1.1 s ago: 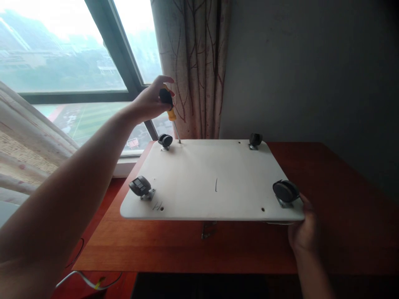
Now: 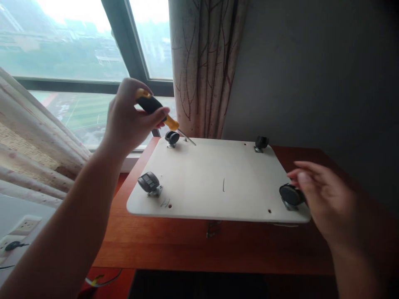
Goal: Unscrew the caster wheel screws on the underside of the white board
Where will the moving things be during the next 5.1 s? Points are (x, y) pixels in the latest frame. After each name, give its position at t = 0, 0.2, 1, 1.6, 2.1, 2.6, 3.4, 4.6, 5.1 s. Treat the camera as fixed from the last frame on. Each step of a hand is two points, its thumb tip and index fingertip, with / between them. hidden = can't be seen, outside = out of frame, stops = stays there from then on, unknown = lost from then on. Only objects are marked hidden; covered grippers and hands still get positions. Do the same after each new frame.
yellow and black screwdriver: (163, 117) (167, 146) (165, 167) (164, 184) (164, 188) (166, 192) (275, 248) (293, 170) (293, 169)
left hand: (168, 113)/(152, 93) (171, 147)/(159, 128) unknown
right hand: (302, 175)/(296, 165) (220, 153)/(223, 152) (193, 137)/(191, 137) (241, 238)/(235, 235) (229, 231)/(221, 225) (232, 236)/(225, 226) (281, 256)/(269, 238) (285, 171)/(283, 173) (284, 172)/(283, 174)

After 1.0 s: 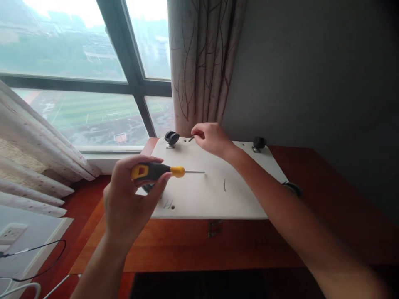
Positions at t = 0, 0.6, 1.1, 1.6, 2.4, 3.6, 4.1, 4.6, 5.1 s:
yellow and black screwdriver: (170, 168) (170, 185) (169, 190) (172, 193) (277, 244) (289, 168) (289, 168) (288, 168) hidden
right hand: (194, 138)/(192, 137) (243, 236)/(237, 233) (230, 230)/(223, 224) (234, 234)/(227, 225) (282, 251)/(270, 235) (281, 170)/(280, 172) stops

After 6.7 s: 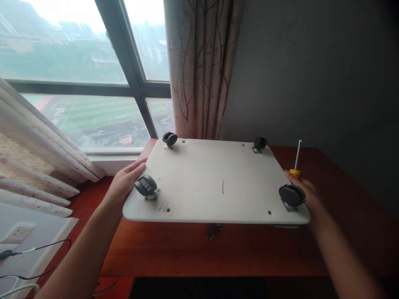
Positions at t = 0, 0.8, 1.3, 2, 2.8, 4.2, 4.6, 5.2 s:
yellow and black screwdriver: (295, 171) hidden hidden hidden hidden hidden (302, 212) (302, 212)
white board with caster wheels: (216, 178) (217, 178) (216, 178) (217, 178) (217, 178) (217, 178) (215, 162) (215, 161)

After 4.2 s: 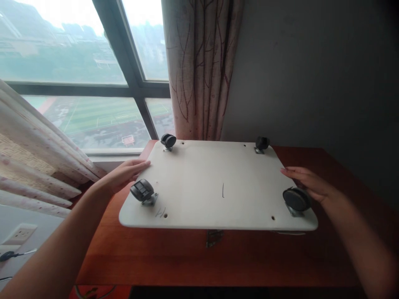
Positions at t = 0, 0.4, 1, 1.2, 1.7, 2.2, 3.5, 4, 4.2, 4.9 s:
white board with caster wheels: (217, 181) (215, 166) (214, 165) (211, 163) (210, 164) (210, 166) (209, 171) stops
white wavy rail: hidden hidden (213, 185) (209, 191) (209, 193) (210, 191) (211, 193) (212, 196) (216, 200) (217, 197)
white wavy rail: hidden hidden (216, 131) (214, 132) (212, 132) (212, 136) stops
right hand: (279, 174)/(277, 174) (292, 162)/(288, 160) (298, 177)/(285, 171) (289, 177)/(276, 166) (280, 174)/(267, 164) (277, 173)/(264, 165) (284, 176)/(277, 168) (279, 201)/(275, 192) (282, 204)/(278, 196) (289, 202)/(288, 194)

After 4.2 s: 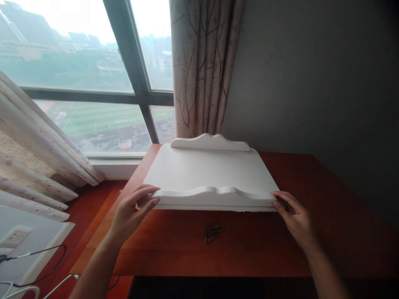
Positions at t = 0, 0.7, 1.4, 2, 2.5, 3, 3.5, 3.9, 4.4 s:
white wavy rail: (215, 199) (216, 195) (213, 178) (214, 182) stops
left hand: (157, 200)/(158, 192) (155, 195)/(155, 187) (165, 180)/(165, 173) (165, 184)/(166, 178) (163, 162)/(164, 159) (178, 144)/(175, 143) stops
right hand: (274, 203)/(271, 196) (280, 201)/(279, 193) (266, 183)/(263, 177) (267, 186)/(262, 180) (266, 169)/(264, 166) (245, 148)/(246, 145) stops

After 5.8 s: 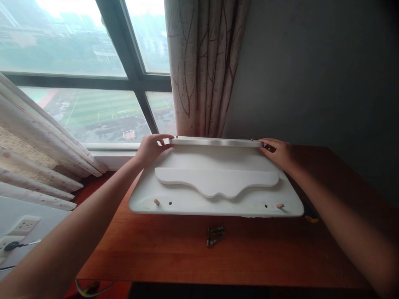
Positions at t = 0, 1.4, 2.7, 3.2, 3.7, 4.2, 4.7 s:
yellow and black screwdriver: (310, 217) (310, 217) (310, 217) (310, 217) (296, 196) (287, 239) (263, 240)
white board with caster wheels: (215, 171) (215, 171) (197, 164) (189, 160) stops
white wavy rail: (216, 143) (195, 143) stops
left hand: (174, 145)/(173, 139) (157, 149)/(161, 142) (128, 170)/(128, 163) (120, 164)/(120, 163) (140, 213)/(138, 212) (213, 247)/(216, 224) (212, 232)/(213, 226)
right hand: (260, 147)/(257, 142) (274, 156)/(268, 149) (271, 183)/(261, 175) (259, 177)/(251, 169) (296, 200)/(293, 191) (295, 243)/(285, 232) (270, 241)/(258, 232)

